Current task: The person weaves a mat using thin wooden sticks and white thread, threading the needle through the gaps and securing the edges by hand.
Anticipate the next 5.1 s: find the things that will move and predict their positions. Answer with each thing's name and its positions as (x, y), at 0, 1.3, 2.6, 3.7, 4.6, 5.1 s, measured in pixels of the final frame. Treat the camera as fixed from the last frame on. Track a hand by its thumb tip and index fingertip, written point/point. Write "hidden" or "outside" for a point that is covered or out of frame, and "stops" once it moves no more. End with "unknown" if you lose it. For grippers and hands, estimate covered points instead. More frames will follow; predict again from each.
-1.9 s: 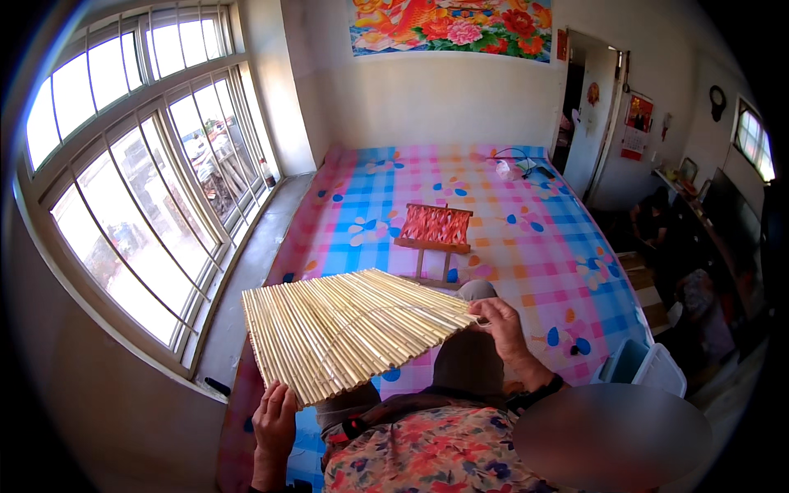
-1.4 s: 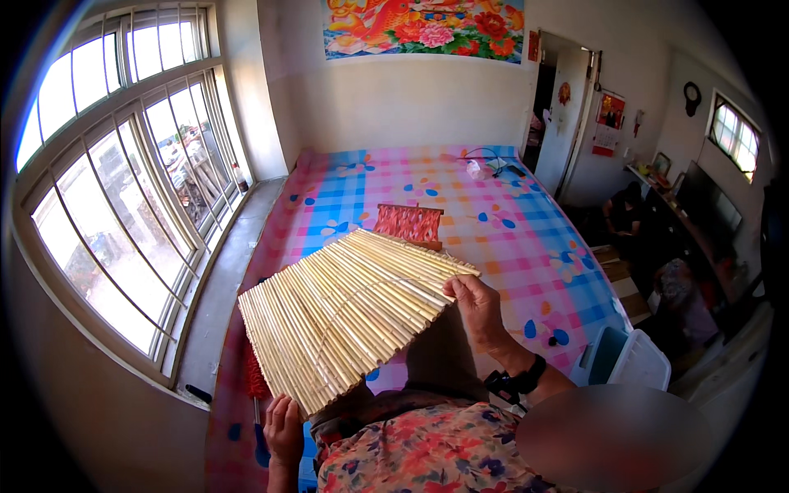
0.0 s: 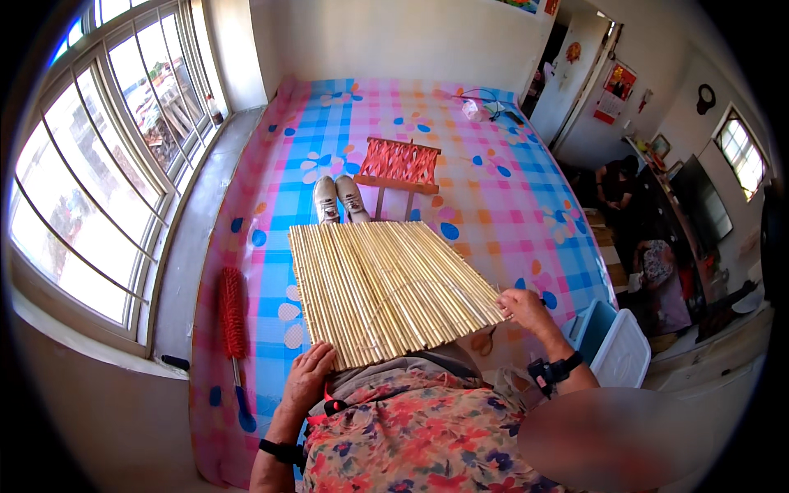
woven wooden stick mat: (382, 288) (389, 271) (392, 272) (397, 273) (396, 271) (396, 266)
left hand: (324, 372)/(332, 352) (61, 253)/(68, 209) (362, 322)/(343, 279) (377, 316)/(362, 275) unknown
right hand: (500, 294)/(495, 299) (374, 337)/(371, 335) (359, 346)/(360, 342) (356, 346)/(357, 346) (362, 347)/(363, 348) (362, 348)/(363, 347)

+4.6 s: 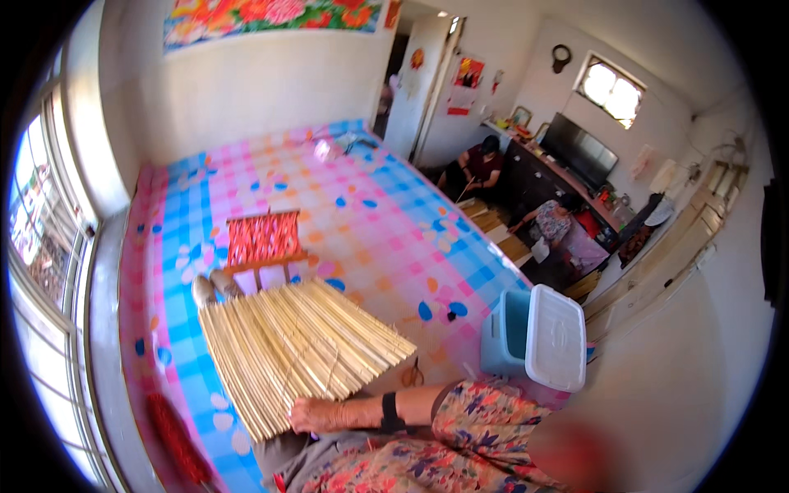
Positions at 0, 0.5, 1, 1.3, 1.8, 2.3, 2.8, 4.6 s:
woven wooden stick mat: (293, 349) (292, 343) (289, 344) (283, 353) (253, 373) (252, 373) (262, 372) (260, 356)
needle with white thread: hidden hidden hidden hidden (286, 390) (284, 390) (345, 307) (403, 419)
right hand: (300, 433)/(301, 432) (300, 431)/(301, 430) (300, 431)/(300, 430) (298, 436)/(300, 436) (314, 405)/(307, 406) (312, 399)/(308, 401) (403, 226)/(393, 223) (614, 320)/(610, 352)

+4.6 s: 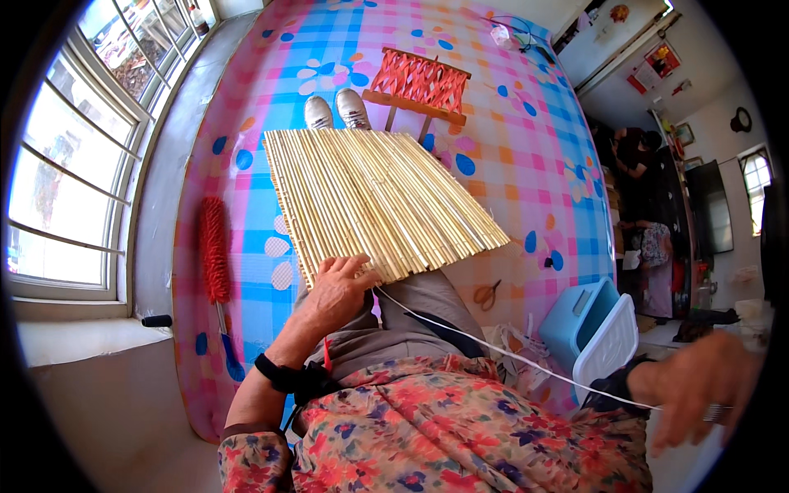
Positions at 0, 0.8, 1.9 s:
needle with white thread: (530, 364) (415, 311) (371, 268)
left hand: (355, 289)/(372, 274) (353, 308)/(364, 285) (346, 311)/(361, 290)
right hand: (729, 395)/(718, 417) (428, 293)/(427, 290) (371, 269)/(374, 264)

